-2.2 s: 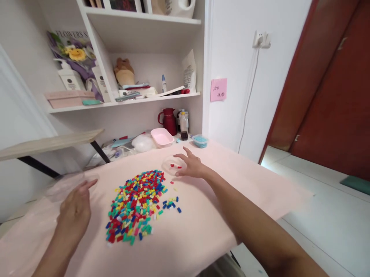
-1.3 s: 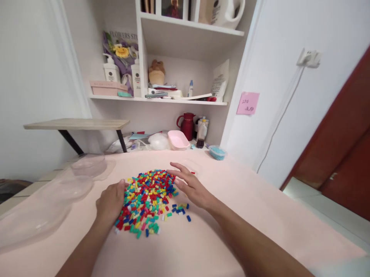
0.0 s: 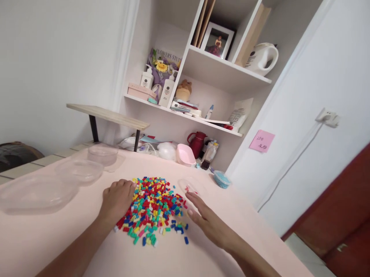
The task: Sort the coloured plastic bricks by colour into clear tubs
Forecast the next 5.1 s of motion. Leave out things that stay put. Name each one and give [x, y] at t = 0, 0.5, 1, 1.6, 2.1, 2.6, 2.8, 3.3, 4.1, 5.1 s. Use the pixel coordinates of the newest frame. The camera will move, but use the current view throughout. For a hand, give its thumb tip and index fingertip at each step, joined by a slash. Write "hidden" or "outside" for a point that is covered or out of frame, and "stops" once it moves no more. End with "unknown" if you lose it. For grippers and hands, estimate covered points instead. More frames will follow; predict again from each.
right hand: [188, 210]/[186, 194] [169, 198]/[161, 193] [199, 239]/[187, 220] [184, 199]/[180, 199] [206, 182]/[202, 181] [206, 180]/[202, 179] [194, 185]/[196, 182] [196, 189]/[196, 185] [182, 197]/[179, 196] [172, 210]/[169, 208]

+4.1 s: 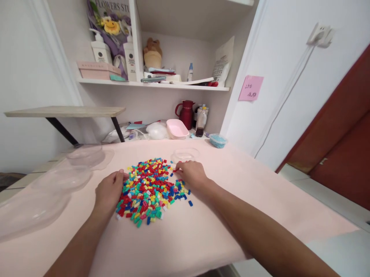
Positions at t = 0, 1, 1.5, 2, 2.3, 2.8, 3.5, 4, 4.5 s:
red plastic brick: hidden hidden [170, 184] [177, 162] hidden hidden hidden hidden hidden
red plastic brick: hidden hidden hidden hidden hidden hidden [169, 181] [185, 153] hidden
right hand: [179, 170]/[177, 169] [172, 185]/[169, 183] [172, 184]/[171, 185] [179, 163]/[179, 165] [195, 145]/[190, 144] [206, 144]/[200, 144] [172, 182]/[167, 182] [187, 155]/[184, 156] [181, 161]/[176, 162]

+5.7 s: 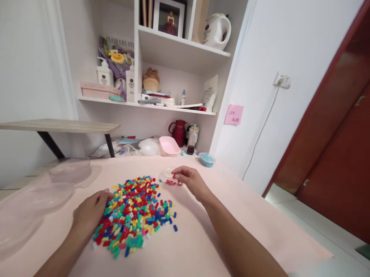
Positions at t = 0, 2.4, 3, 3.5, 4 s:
red plastic brick: hidden hidden [157, 204] [177, 171] hidden
right hand: [176, 178]/[172, 175] [178, 174]/[174, 175] [160, 205]/[156, 206] [179, 172]/[176, 172] [178, 173]/[173, 172]

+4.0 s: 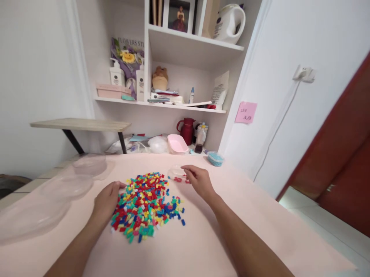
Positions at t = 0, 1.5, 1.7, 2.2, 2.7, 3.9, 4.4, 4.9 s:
left hand: [119, 183]/[124, 188] [138, 256]/[121, 214] [150, 256]/[138, 206] [144, 214]/[138, 198] [141, 210]/[136, 195] [142, 212]/[138, 198] stops

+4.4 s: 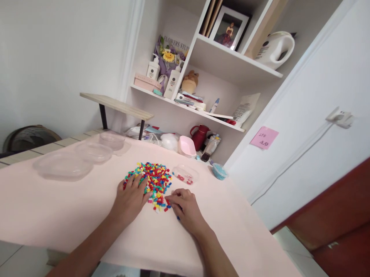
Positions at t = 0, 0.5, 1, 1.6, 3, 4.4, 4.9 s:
red plastic brick: [168, 201] [170, 204] [185, 188] [181, 182] hidden hidden hidden
right hand: [174, 204]/[165, 199] [174, 206]/[171, 203] [188, 189]/[188, 188] [185, 185]/[181, 186] [174, 188]/[170, 189] [201, 173]/[199, 171] [160, 209]/[156, 203]

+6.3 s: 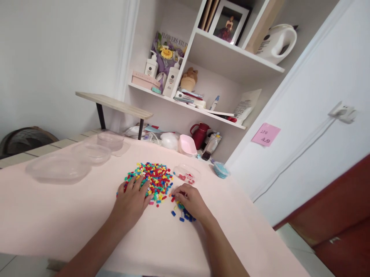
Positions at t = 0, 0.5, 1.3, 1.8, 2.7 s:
right hand: [178, 196]/[174, 197] [177, 198]/[171, 197] [179, 196]/[174, 197] [176, 198]/[171, 198] [203, 174]/[199, 171]

